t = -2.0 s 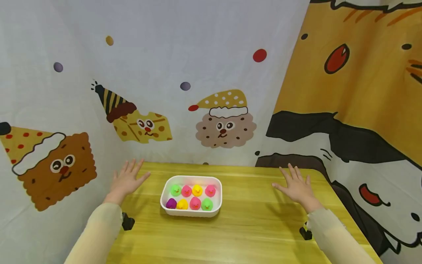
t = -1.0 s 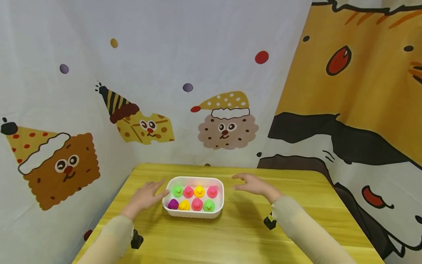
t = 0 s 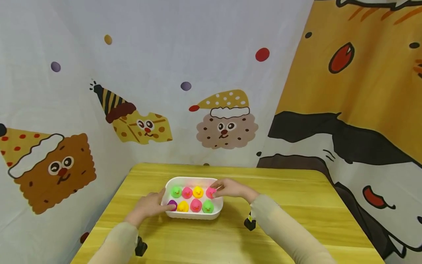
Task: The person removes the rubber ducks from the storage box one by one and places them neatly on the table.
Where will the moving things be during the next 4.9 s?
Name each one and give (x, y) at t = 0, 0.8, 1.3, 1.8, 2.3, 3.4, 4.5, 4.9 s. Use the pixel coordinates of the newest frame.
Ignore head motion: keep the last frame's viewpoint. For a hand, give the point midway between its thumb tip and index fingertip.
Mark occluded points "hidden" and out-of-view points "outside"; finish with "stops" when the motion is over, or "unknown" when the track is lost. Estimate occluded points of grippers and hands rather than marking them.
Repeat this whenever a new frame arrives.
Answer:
green rubber duck: (208, 207) (208, 207) (208, 207) (208, 206) (208, 206) (207, 206) (209, 197) (214, 193)
right hand: (212, 193) (206, 199) (206, 204) (206, 207) (208, 209) (208, 208) (210, 198) (215, 194)

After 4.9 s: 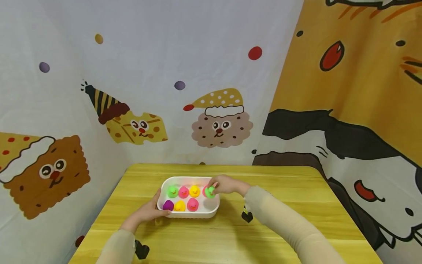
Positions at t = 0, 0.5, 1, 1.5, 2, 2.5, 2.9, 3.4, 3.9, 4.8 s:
green rubber duck: (210, 192) (219, 191) (227, 189) (231, 189) (234, 192) stops
right hand: (211, 193) (219, 191) (228, 189) (232, 190) (236, 192) (236, 194) (235, 194) (234, 193) (231, 182) (211, 184)

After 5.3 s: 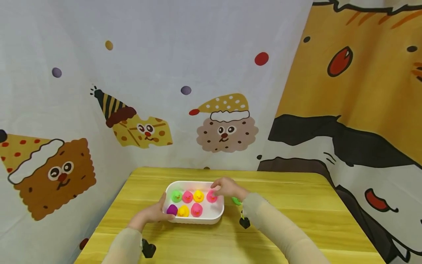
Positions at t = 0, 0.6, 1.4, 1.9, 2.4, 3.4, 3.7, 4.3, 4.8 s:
pink rubber duck: (212, 197) (212, 197) (212, 196) (212, 197) (212, 194) (215, 191) (216, 191) (223, 188) (233, 188)
right hand: (212, 192) (212, 195) (212, 197) (212, 198) (213, 195) (215, 192) (215, 192) (223, 188) (235, 188)

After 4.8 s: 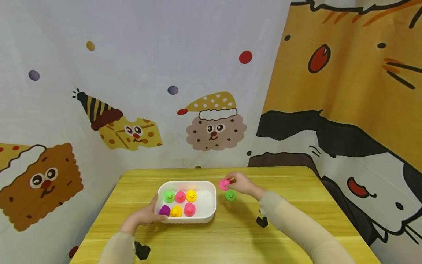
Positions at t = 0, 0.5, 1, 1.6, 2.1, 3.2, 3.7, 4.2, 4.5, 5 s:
pink rubber duck: (224, 185) (233, 186) (239, 188) (241, 192) stops
right hand: (226, 185) (235, 186) (241, 189) (243, 193) (244, 196) (242, 186) (223, 183) (201, 192) (194, 196) (190, 200)

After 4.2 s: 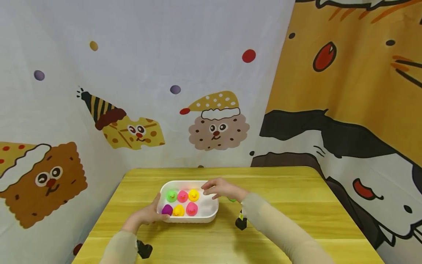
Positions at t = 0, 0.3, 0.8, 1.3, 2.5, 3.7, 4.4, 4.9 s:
pink rubber duck: (192, 209) (192, 209) (192, 209) (192, 209) (192, 210) (191, 207) (194, 197) (203, 192)
right hand: (203, 192) (196, 196) (193, 199) (190, 205) (190, 210) (190, 207) (194, 196) (203, 191)

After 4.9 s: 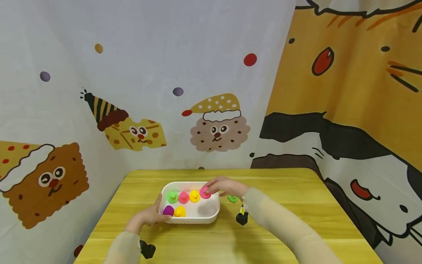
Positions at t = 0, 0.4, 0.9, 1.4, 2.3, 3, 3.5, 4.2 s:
pink rubber duck: (205, 192) (215, 188) (227, 187) (239, 186) (254, 190) (259, 194) (259, 196) (259, 197)
right hand: (205, 192) (215, 188) (227, 185) (241, 185) (255, 188) (260, 192) (260, 195) (259, 197)

